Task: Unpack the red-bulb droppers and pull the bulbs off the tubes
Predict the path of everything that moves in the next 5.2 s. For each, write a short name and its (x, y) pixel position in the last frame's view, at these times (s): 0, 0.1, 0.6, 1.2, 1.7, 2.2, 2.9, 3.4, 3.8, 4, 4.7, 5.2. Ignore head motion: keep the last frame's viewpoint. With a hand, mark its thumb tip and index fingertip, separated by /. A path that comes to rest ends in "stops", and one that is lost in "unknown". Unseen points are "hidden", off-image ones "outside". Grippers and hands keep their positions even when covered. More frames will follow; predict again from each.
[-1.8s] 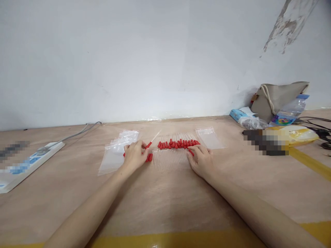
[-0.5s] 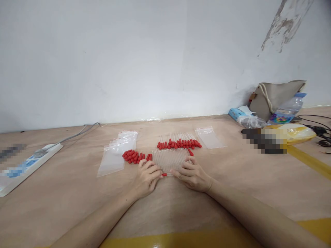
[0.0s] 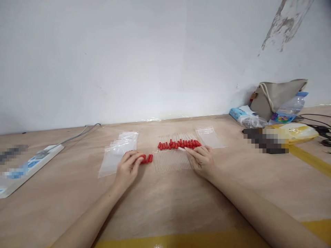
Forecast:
red rubber bulb: (143, 156) (132, 146) (127, 152) hidden hidden hidden hidden hidden hidden hidden hidden hidden
red rubber bulb: hidden hidden hidden hidden (152, 140) (162, 165) (167, 172) (161, 171) (127, 146) (124, 145) hidden hidden
clear glass dropper tube: hidden hidden hidden hidden (156, 134) (173, 164) (174, 172) (177, 166) (188, 151) hidden hidden hidden
left hand: (140, 158)/(143, 156) (130, 151)/(133, 147) (130, 151)/(128, 151) (154, 145)/(153, 147) (154, 141)/(151, 142) (162, 167)/(161, 164) (168, 173)/(166, 172) (161, 172)/(162, 174) (126, 149)/(128, 142) (124, 148)/(122, 142) (139, 156)/(137, 155) (169, 150)/(165, 149)
right hand: (191, 154)/(186, 150) (192, 152)/(187, 149) (192, 153)/(188, 152) (185, 160)/(187, 156) (190, 151)/(189, 151) (178, 168)/(175, 159) (176, 173)/(174, 171) (184, 167)/(178, 166) (193, 154)/(189, 152) (191, 156)/(188, 155) (186, 158)/(186, 157) (191, 153)/(189, 153)

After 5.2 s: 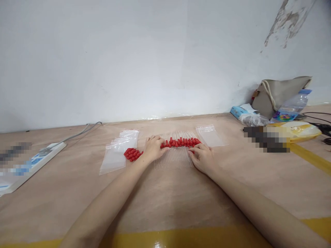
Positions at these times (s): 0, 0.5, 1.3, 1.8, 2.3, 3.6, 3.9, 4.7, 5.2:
red rubber bulb: hidden (170, 138) (164, 167) (168, 172) (167, 176) hidden hidden hidden hidden
clear glass dropper tube: hidden hidden (175, 167) (176, 172) (174, 176) hidden hidden hidden hidden
red rubber bulb: hidden hidden hidden hidden hidden hidden hidden (166, 163) (169, 171)
clear glass dropper tube: hidden hidden hidden hidden hidden hidden hidden (179, 164) (176, 171)
left hand: (169, 148)/(165, 147) (173, 138)/(171, 137) (160, 171)/(162, 166) (168, 174)/(169, 171) (166, 176)/(165, 178) (160, 151)/(159, 149) (182, 140)/(178, 141) (164, 165)/(164, 164) (171, 172)/(171, 170)
right hand: (190, 151)/(189, 151) (191, 151)/(188, 151) (178, 170)/(175, 161) (179, 172)/(175, 171) (182, 175)/(174, 174) (186, 160)/(186, 153) (187, 158)/(187, 152) (186, 160)/(184, 148) (178, 171)/(176, 169)

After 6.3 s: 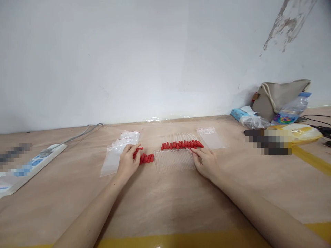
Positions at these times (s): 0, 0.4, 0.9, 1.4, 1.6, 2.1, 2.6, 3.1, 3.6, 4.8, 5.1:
red rubber bulb: hidden hidden hidden hidden (172, 145) (169, 170) (170, 177) (169, 178) (133, 145) (128, 148) hidden
clear glass dropper tube: hidden hidden hidden hidden hidden (179, 170) (178, 177) (176, 178) (189, 149) hidden hidden
left hand: (140, 149)/(142, 145) (148, 154)/(146, 155) (167, 151)/(166, 148) (179, 145)/(179, 148) (173, 147)/(174, 147) (162, 173)/(168, 170) (170, 177)/(170, 178) (167, 178)/(168, 181) (130, 147)/(132, 141) (130, 147)/(130, 146) (162, 147)/(160, 148)
right hand: (195, 154)/(190, 151) (193, 156)/(190, 153) (189, 160)/(189, 155) (195, 154)/(193, 154) (196, 153)/(194, 148) (182, 170)/(176, 165) (183, 176)/(175, 175) (187, 179)/(176, 177) (195, 152)/(190, 149) (189, 156)/(189, 154) (196, 152)/(195, 155)

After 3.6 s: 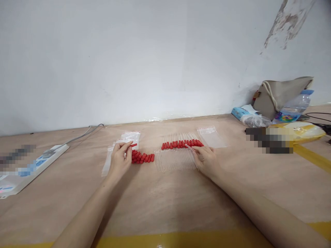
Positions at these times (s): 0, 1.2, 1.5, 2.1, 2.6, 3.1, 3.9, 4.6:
red rubber bulb: hidden hidden hidden (170, 145) (169, 171) (169, 177) (139, 148) hidden
clear glass dropper tube: hidden hidden hidden (178, 139) (179, 171) (176, 177) (191, 148) hidden
left hand: (131, 147)/(133, 141) (131, 147)/(131, 146) (162, 147)/(161, 147) (169, 147)/(168, 148) (165, 173)/(167, 170) (169, 177)/(167, 181) (137, 151)/(140, 145) (137, 153)/(136, 151)
right hand: (195, 151)/(191, 149) (189, 155)/(189, 153) (196, 151)/(195, 154) (196, 152)/(195, 146) (180, 172)/(176, 168) (180, 177)/(176, 175) (198, 152)/(193, 147) (190, 157)/(188, 154)

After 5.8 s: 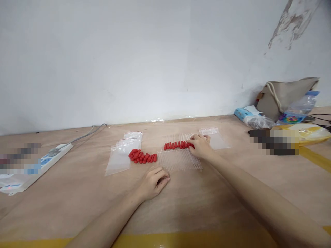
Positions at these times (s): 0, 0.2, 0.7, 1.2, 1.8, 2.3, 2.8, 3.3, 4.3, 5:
red rubber bulb: hidden hidden (186, 152) (174, 173) (179, 170) (182, 174) (207, 149) (204, 151) hidden hidden
clear glass dropper tube: hidden hidden (180, 145) (160, 161) (173, 170) (175, 175) (159, 154) hidden hidden hidden
red rubber bulb: hidden hidden hidden hidden hidden hidden hidden hidden (199, 143) (185, 161)
left hand: (168, 178)/(169, 180) (169, 179)/(170, 181) (169, 172)/(173, 171) (173, 170)/(172, 169) (171, 173)/(174, 171) (167, 174)/(169, 176) (155, 160)/(160, 155) (165, 165)/(164, 161) (163, 168)/(162, 161) (165, 165)/(170, 157)
right hand: (191, 145)/(187, 144) (191, 144)/(187, 145) (192, 154)/(185, 153) (175, 177)/(176, 167) (182, 170)/(180, 170) (187, 172)/(186, 173) (207, 152)/(205, 148) (203, 151)/(204, 153) (199, 144)/(196, 144) (192, 163)/(186, 160)

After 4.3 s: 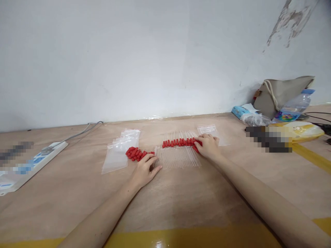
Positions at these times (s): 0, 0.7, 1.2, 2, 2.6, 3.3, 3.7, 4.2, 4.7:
red rubber bulb: (197, 141) (183, 159) (181, 169) (184, 172) (207, 143) (203, 146) hidden hidden hidden
clear glass dropper tube: hidden (170, 154) (173, 170) (171, 171) (157, 151) hidden hidden hidden hidden
glass dropper with red bulb: hidden hidden hidden hidden hidden hidden hidden (199, 138) (176, 160)
left hand: (161, 166)/(160, 159) (163, 163)/(168, 155) (170, 170)/(172, 168) (164, 171)/(167, 169) (155, 154)/(158, 156) (163, 163)/(164, 157) (162, 164)/(164, 159) (161, 165)/(163, 160) (168, 168)/(172, 158)
right hand: (197, 141)/(194, 141) (190, 160)/(184, 158) (182, 170)/(179, 167) (188, 172)/(187, 174) (207, 146)/(209, 144) (203, 145)/(202, 146) (197, 142)/(198, 140) (201, 137)/(199, 137) (187, 163)/(182, 160)

